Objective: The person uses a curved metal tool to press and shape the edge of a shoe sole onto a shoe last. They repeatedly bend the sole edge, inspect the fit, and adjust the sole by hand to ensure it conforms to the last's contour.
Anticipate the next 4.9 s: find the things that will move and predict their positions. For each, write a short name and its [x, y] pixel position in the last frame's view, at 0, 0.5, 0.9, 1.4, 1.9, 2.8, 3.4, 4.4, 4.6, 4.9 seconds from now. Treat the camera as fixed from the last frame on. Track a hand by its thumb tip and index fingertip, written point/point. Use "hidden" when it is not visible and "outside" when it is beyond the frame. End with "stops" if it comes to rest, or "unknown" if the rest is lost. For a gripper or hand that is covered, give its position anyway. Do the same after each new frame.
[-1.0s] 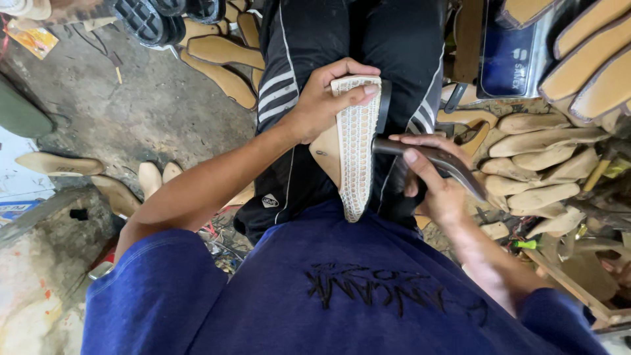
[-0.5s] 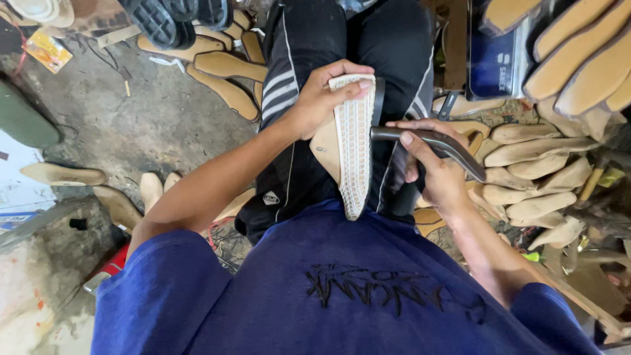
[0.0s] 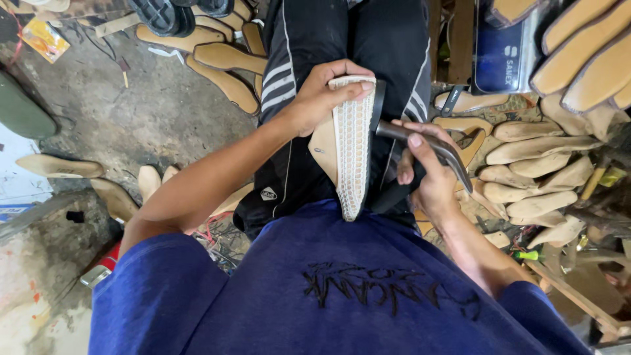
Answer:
white woven shoe with black sole on a wooden last: [351, 146] [355, 144] [354, 145] [355, 145] [355, 149] [347, 135] [397, 107] [380, 111] [380, 111] [370, 113]
curved metal hammer with black handle: [431, 146] [443, 140] [446, 120] [446, 112] [433, 115] [449, 98] [472, 125] [457, 171] [453, 174] [465, 149]
left hand: [365, 89]/[372, 77] [368, 99]/[375, 85] [368, 102]/[375, 87] [367, 104]/[375, 89] [362, 94]/[374, 88] [348, 62]/[368, 68] [407, 76]/[416, 77] [384, 153]/[384, 145] [383, 164]/[384, 155] [371, 167]/[375, 159]
right hand: [416, 138]/[409, 127] [414, 138]/[412, 125] [421, 118]/[415, 110] [419, 110]/[416, 99] [424, 106]/[410, 99] [432, 93]/[418, 83] [486, 125]/[469, 100] [458, 175]/[443, 152] [453, 180]/[441, 159] [447, 164]/[435, 145]

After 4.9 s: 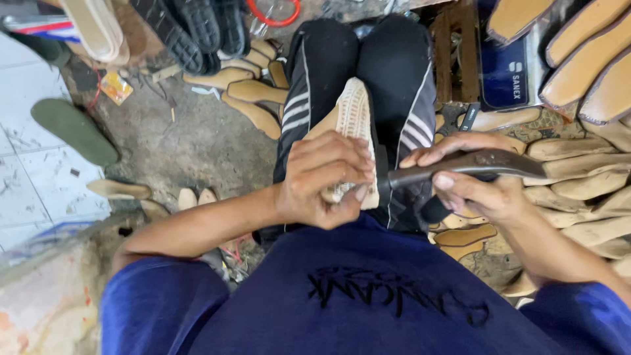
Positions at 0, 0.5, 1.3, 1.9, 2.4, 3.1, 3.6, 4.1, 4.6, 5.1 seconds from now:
white woven shoe with black sole on a wooden last: [356, 134] [365, 156] [369, 149] [370, 150] [369, 146] [368, 144] [357, 166] [359, 161] [364, 166] [368, 165]
curved metal hammer with black handle: [463, 167] [450, 222] [441, 216] [445, 174] [436, 192] [436, 166] [426, 180] [429, 168] [432, 165] [434, 123]
left hand: [361, 184]/[362, 176] [362, 178]/[367, 165] [368, 180]/[363, 167] [369, 186]/[362, 172] [368, 181]/[364, 168] [369, 179]/[365, 166] [353, 195]/[353, 177] [355, 194]/[351, 173] [360, 202]/[355, 181] [367, 200]/[359, 178]
right hand: [446, 182]/[433, 164] [436, 219]/[422, 209] [417, 206]/[415, 199] [404, 186]/[403, 178] [405, 182]/[402, 174] [400, 162]/[400, 150] [412, 177]/[406, 168] [403, 159]/[402, 149] [399, 153]/[400, 142] [395, 120]/[396, 113]

